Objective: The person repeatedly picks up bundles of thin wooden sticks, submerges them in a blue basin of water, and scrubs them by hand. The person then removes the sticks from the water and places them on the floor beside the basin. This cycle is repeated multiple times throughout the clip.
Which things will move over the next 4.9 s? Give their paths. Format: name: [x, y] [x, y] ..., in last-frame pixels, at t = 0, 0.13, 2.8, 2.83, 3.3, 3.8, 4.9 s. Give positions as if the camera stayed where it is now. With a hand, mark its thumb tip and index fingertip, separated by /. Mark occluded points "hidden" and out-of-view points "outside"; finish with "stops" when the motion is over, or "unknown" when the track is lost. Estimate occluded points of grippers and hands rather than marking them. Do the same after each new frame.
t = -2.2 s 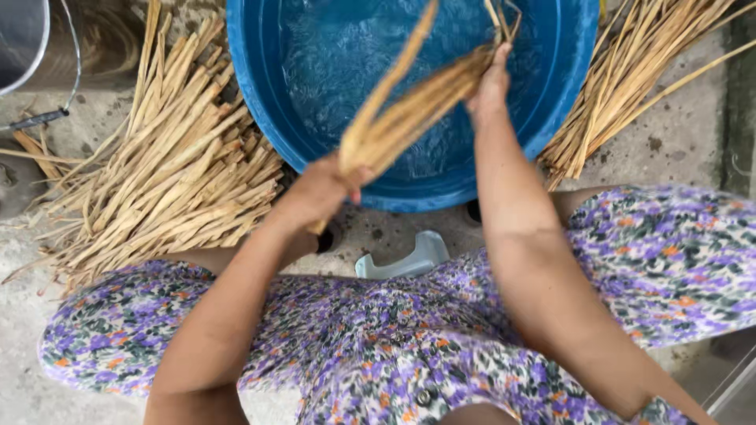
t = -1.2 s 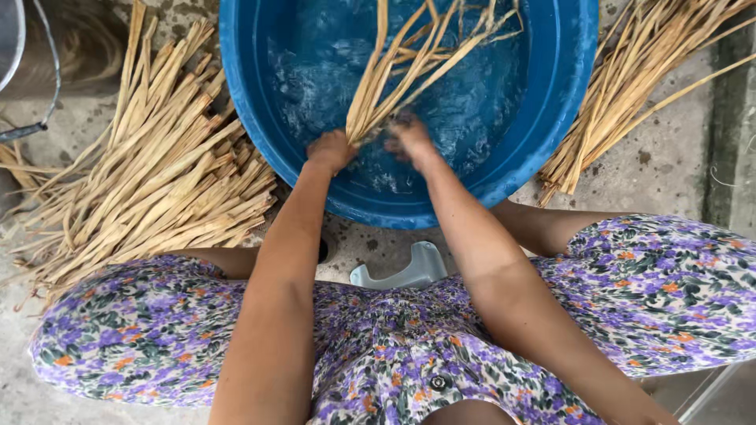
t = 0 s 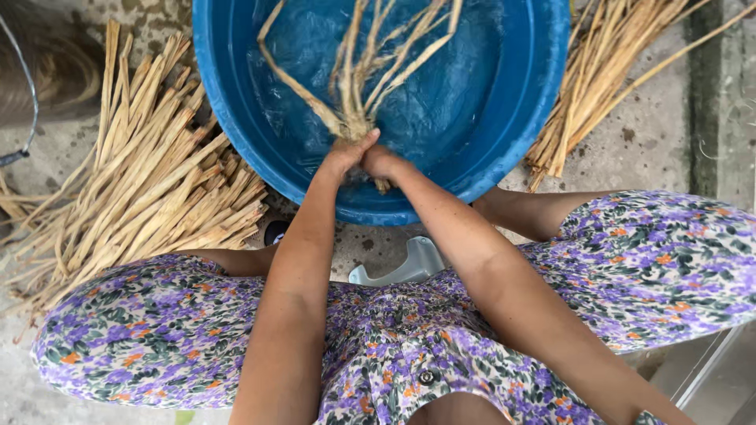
bundle of tan dried stalks: hidden hidden hidden hidden [180, 139] [187, 137] [288, 11]
right hand: [355, 162]/[357, 157] [357, 169]/[357, 161] [621, 32]/outside [624, 25]/outside [633, 20]/outside [605, 21]/outside [606, 44]/outside

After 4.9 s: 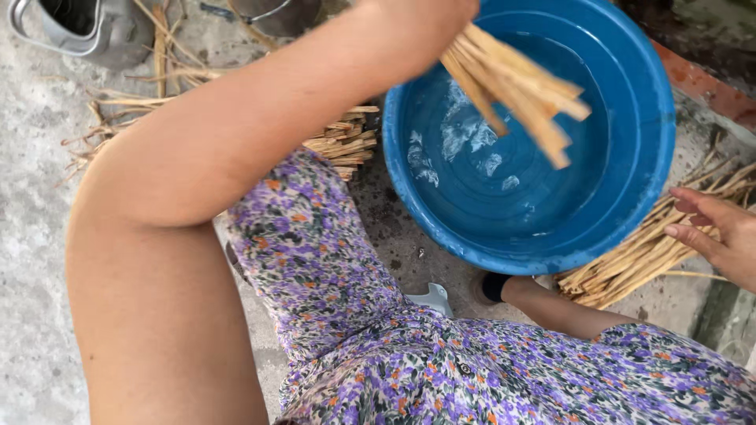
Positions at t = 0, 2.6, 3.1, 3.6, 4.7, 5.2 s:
bundle of tan dried stalks: [484, 65] [511, 158] [570, 165] [500, 146] [452, 119] [447, 117]
right hand: [670, 229]/[676, 188] [515, 212]/[520, 213] [537, 214]/[533, 223] [455, 184]/[469, 175] [431, 162]/[448, 161] [433, 169]/[450, 157]

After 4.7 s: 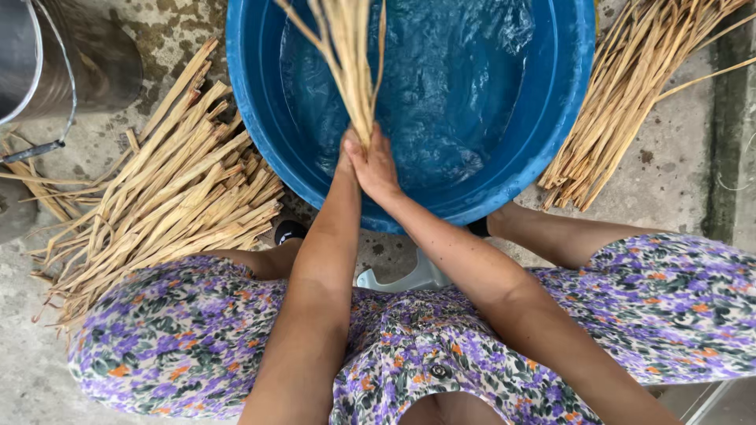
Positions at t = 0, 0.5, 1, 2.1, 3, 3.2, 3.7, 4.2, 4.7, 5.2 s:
bundle of tan dried stalks: [352, 65] [346, 65] [350, 84] [336, 61] [376, 86] [338, 102] [377, 102] [415, 99] [378, 104] [384, 113]
left hand: [368, 105]/[387, 105] [357, 98]/[383, 95] [352, 102]/[386, 102] [354, 95]/[386, 90] [357, 98]/[397, 82] [331, 102]/[370, 95] [400, 93]/[405, 105] [403, 113]/[414, 118] [337, 91]/[370, 78] [354, 90]/[369, 87]
right hand: [354, 130]/[373, 114] [360, 135]/[371, 109] [362, 129]/[381, 109] [361, 121]/[377, 104] [388, 84]/[402, 64] [353, 113]/[356, 99] [389, 59]/[401, 48] [397, 107]/[407, 94] [376, 109]/[380, 84] [371, 112]/[379, 89]

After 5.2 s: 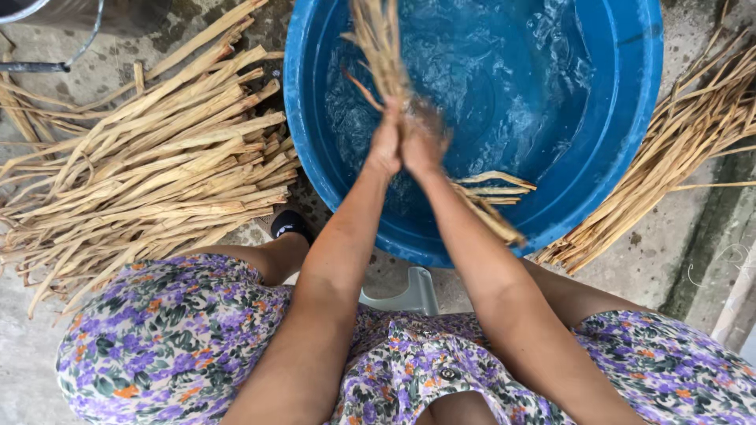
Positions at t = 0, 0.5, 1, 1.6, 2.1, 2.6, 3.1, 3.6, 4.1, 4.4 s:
bundle of tan dried stalks: [411, 124] [428, 170] [418, 182] [454, 199] [461, 215] [472, 215] [397, 101] [390, 106] [401, 98] [426, 121]
left hand: [390, 93]/[404, 92] [451, 156]/[449, 145] [364, 79]/[400, 67] [387, 104]/[403, 89] [372, 99]/[401, 102] [390, 95]/[415, 117] outside [397, 117]/[392, 108] [407, 111]/[419, 116] [421, 122]/[404, 111]
right hand: [399, 119]/[412, 98] [402, 86]/[413, 73] [364, 115]/[382, 91] [375, 102]/[391, 85] [372, 127]/[377, 97] [395, 122]/[402, 116] [476, 93]/[467, 94] [429, 142]/[433, 152] [408, 129]/[405, 122] [451, 132]/[451, 129]

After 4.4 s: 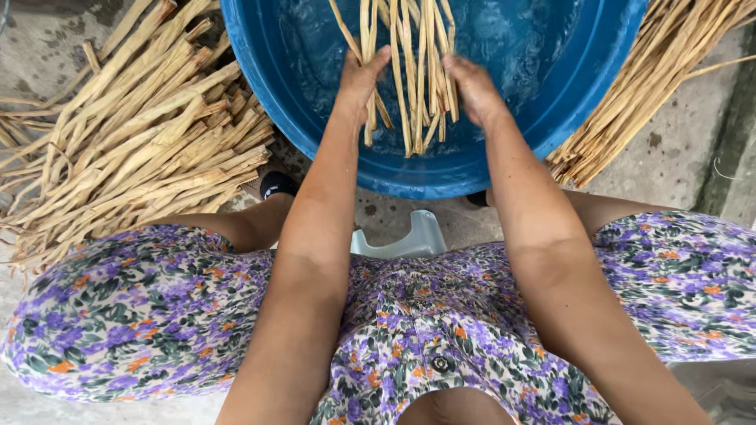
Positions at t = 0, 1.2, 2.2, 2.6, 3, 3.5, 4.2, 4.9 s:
bundle of tan dried stalks: [405, 53] [398, 49] outside [410, 30] [405, 41] [411, 51] stops
left hand: [399, 54]/[380, 48] [398, 108]/[397, 91] [368, 60]/[386, 52] [393, 83]/[382, 80] [328, 4]/outside [398, 77]/[390, 75] [412, 130]/[408, 103] [410, 104]/[403, 96]
right hand: [434, 60]/[434, 58] [418, 115]/[402, 98] [358, 62]/[369, 37] [410, 68]/[405, 71] [405, 93]/[405, 82] [409, 90]/[408, 81] [407, 121]/[406, 105] [403, 109]/[403, 96]

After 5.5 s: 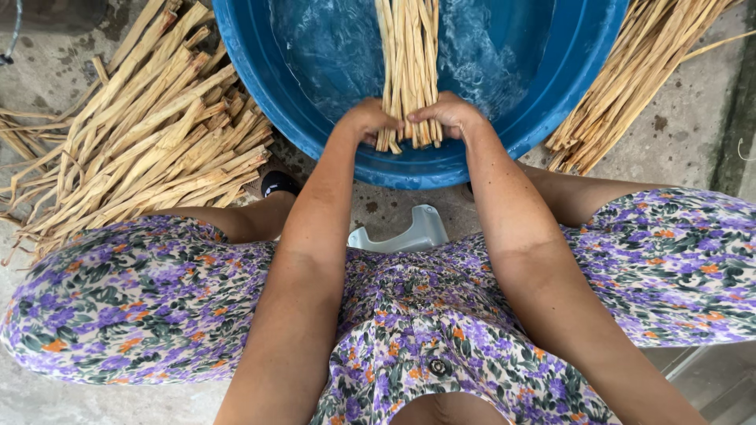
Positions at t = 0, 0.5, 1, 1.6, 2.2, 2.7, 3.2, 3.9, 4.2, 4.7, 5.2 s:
bundle of tan dried stalks: [409, 59] [410, 56] [403, 63] [403, 24] [432, 37] outside [459, 68] [429, 80] outside [428, 80] [361, 10]
left hand: [405, 127]/[401, 113] [405, 127]/[402, 113] [404, 130]/[398, 117] [409, 88]/[401, 100] [422, 137]/[409, 137] [319, 99]/[311, 79] [430, 179]/[407, 174] [390, 184]/[373, 172] [321, 99]/[303, 92] [396, 182]/[376, 166] [353, 119]/[328, 113]
right hand: [405, 118]/[404, 101] [405, 129]/[405, 112] [404, 137]/[403, 117] [391, 94]/[397, 70] [394, 51]/[397, 55] outside outside [413, 13]/[419, 26] outside [415, 20]/[415, 31] [311, 64]/[325, 49]

